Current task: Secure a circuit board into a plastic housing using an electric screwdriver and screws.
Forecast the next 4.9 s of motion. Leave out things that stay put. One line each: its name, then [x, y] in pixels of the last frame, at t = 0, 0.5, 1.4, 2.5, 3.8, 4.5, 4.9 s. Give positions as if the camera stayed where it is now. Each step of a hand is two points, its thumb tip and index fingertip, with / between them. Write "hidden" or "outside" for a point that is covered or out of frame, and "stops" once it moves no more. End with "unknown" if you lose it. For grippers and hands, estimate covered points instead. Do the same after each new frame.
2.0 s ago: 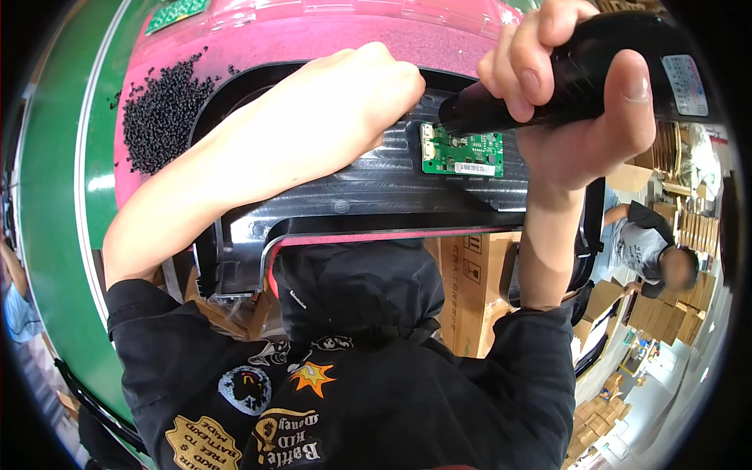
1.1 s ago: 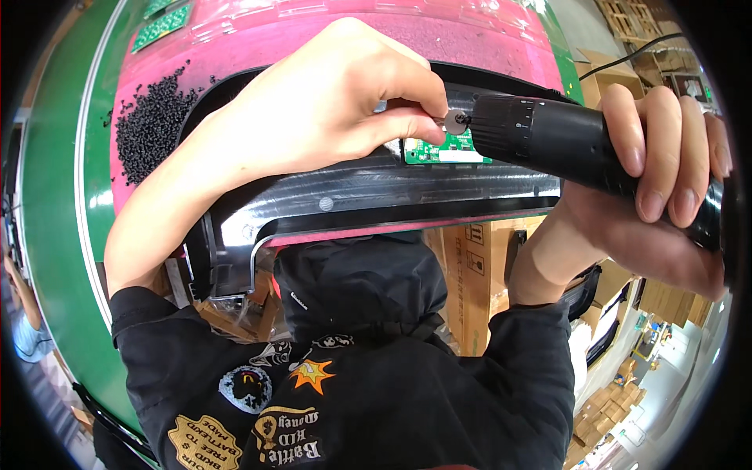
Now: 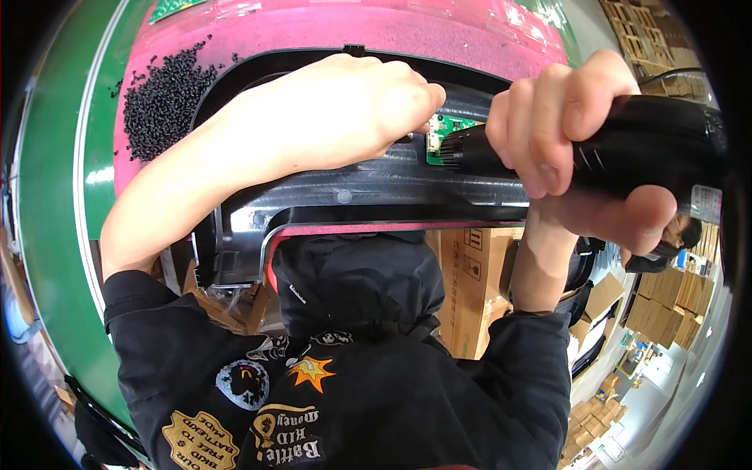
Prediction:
black electric screwdriver: [587, 147] [593, 181] [638, 175] [563, 58] stops
black plastic housing with circuit board: [382, 176] [382, 176] [382, 176] [398, 134] [40, 141] [27, 209] [27, 209]
black plastic housing: hidden hidden hidden [624, 298] [547, 269] [453, 171] [395, 167]
left hand: [413, 127]/[410, 109] [436, 151]/[441, 126] [401, 159]/[428, 125] [319, 67]/[330, 35] [21, 182]/[29, 175] [388, 114]/[420, 52] [348, 94]/[350, 69]
right hand: [667, 298]/[595, 126] [674, 346]/[679, 186] [692, 226]/[646, 142] [662, 168]/[661, 153] [563, 251]/[562, 257] [536, 245]/[545, 238] outside

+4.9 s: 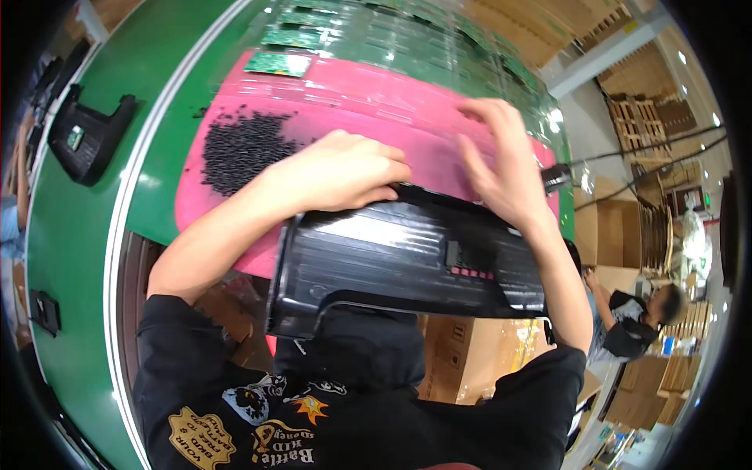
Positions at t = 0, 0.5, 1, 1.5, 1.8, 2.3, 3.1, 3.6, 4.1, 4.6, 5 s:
black electric screwdriver: [552, 177] [552, 177] [552, 177] [552, 177] [552, 177] [552, 177] [552, 177] [552, 177] [521, 157] [609, 159] [584, 191]
black plastic housing: [411, 256] [398, 251] [408, 245] [415, 218] stops
green circuit board: [277, 65] [276, 59] [314, 54] [434, 191] [477, 186] [441, 238] [435, 237] [449, 225] stops
left hand: [391, 197]/[395, 178] [393, 193]/[406, 174] [370, 183]/[372, 165] [439, 215]/[440, 182] [433, 200]/[457, 167] [416, 237]/[438, 201] [412, 237]/[435, 199] [319, 101]/[323, 86] [307, 100]/[315, 92] [311, 88]/[316, 82] [435, 143]/[441, 139]
right hand: [463, 139]/[466, 109] [270, 73]/[275, 39] [329, 49]/[329, 42] [482, 222]/[481, 192] [503, 213]/[526, 170] [470, 258]/[486, 221] [466, 258]/[482, 221] [546, 163]/[555, 152] [518, 143]/[518, 149] [629, 136]/[622, 118] [673, 239]/[653, 184]

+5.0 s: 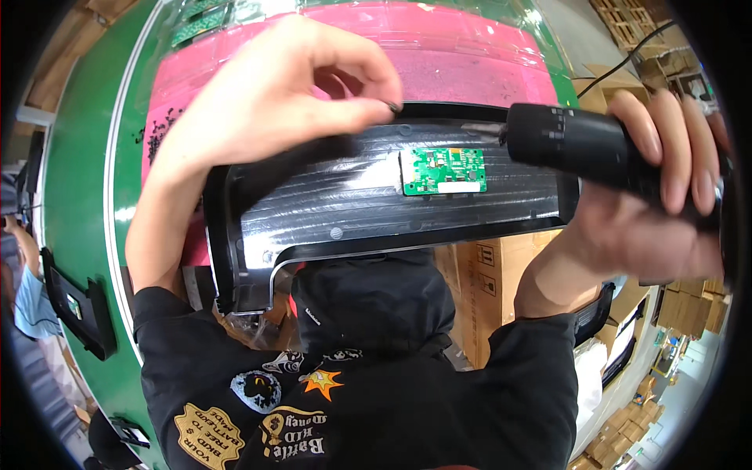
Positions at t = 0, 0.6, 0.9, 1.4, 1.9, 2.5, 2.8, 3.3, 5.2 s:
black electric screwdriver: [611, 153] [565, 165] [569, 146] [576, 108] [560, 88] [554, 88] [545, 123] [543, 118] [504, 47]
small black screw: [395, 109] [431, 135] [439, 131] [496, 128] [489, 123] hidden hidden hidden hidden
left hand: [369, 112]/[376, 101] [410, 148]/[419, 131] [418, 142]/[429, 129] [407, 130]/[406, 121] [401, 147]/[426, 141] [395, 138]/[429, 134] [431, 119]/[434, 120] [436, 103]/[433, 114] [413, 100]/[403, 88]

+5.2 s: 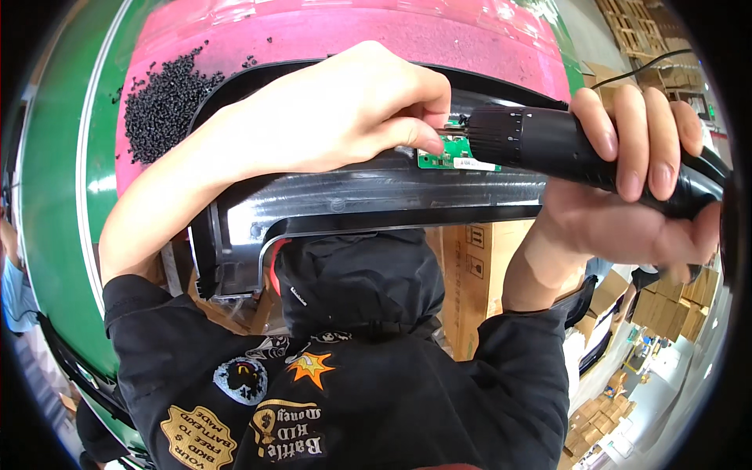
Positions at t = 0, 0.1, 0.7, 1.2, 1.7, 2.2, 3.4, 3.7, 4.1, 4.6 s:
black electric screwdriver: [582, 150] [579, 153] [594, 206] [523, 161] [556, 193] [537, 226] hidden hidden [527, 280] [577, 346]
left hand: [428, 141]/[416, 120] [430, 148]/[417, 126] [431, 111]/[434, 105] [400, 124]/[397, 102] [408, 159]/[412, 131] [392, 155]/[394, 133] [383, 144]/[386, 125] [384, 149]/[385, 130] [393, 185]/[391, 159] [408, 238]/[432, 207]
right hand: [720, 222]/[692, 145] [712, 250]/[694, 168] [686, 305]/[677, 182] [680, 314]/[660, 154] [690, 349]/[707, 238] [667, 388]/[706, 255] unknown

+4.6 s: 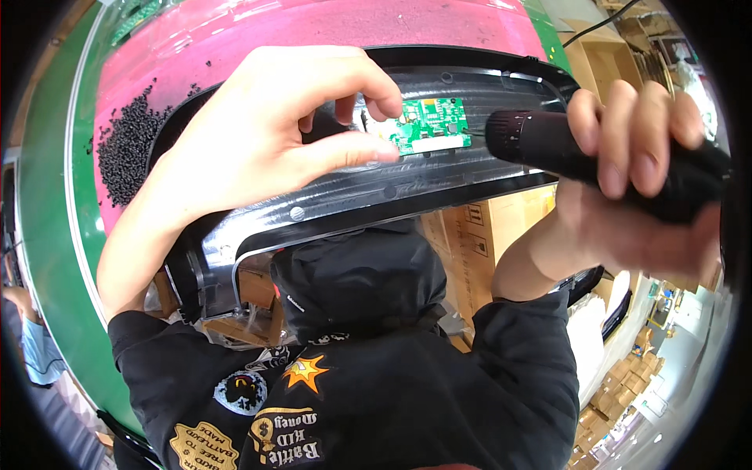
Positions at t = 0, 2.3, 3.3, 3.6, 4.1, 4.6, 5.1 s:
black electric screwdriver: [599, 153] [539, 5] [520, 24] stops
black plastic housing: [376, 174] [376, 174] [389, 147] [388, 155] hidden [38, 269] [51, 358]
green circuit board: [429, 127] [429, 127] [443, 146] [457, 153] hidden [36, 291] [53, 364]
black plastic housing: hidden [616, 311] [564, 281] [580, 283] [662, 191] [412, 177] [396, 167]
right hand: [705, 300]/[702, 163] outside [543, 277]/[549, 289] [558, 276]/[557, 280] [597, 257]/[606, 255] [555, 225]/[563, 222] outside

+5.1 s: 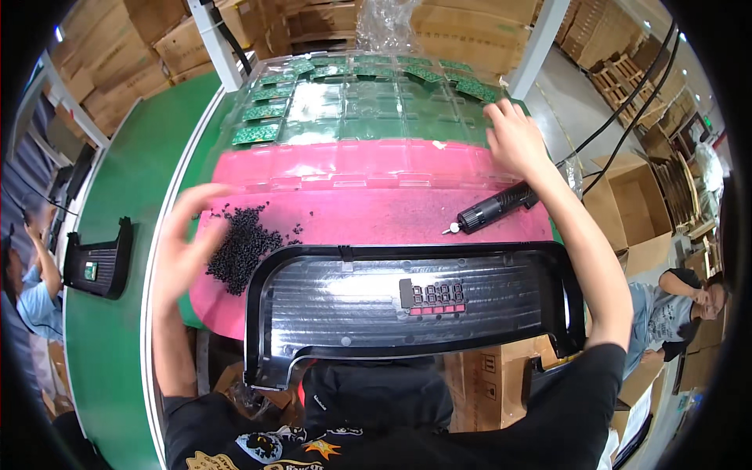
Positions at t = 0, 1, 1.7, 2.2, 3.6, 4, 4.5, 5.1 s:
black electric screwdriver: [496, 207] [496, 207] [496, 207] [496, 207] [495, 196] [555, 150] [503, 245] [502, 247]
green circuit board: [475, 89] [399, 189] [446, 263] [427, 295] [445, 273] stops
small black screw: hidden hidden hidden hidden hidden hidden [427, 275] [434, 257]
left hand: [216, 232]/[219, 197] [359, 230]/[366, 167] [408, 275]/[422, 233] [387, 314]/[397, 270] [272, 227]/[273, 215] [284, 196]/[286, 189] [418, 268]/[419, 266] [426, 271]/[424, 263]
right hand: [496, 133]/[492, 115] [439, 193]/[427, 173] [480, 295]/[488, 240] [460, 313]/[461, 269] [491, 175]/[499, 189] [545, 128]/[566, 97] [623, 215]/[574, 182] [615, 294]/[596, 231]

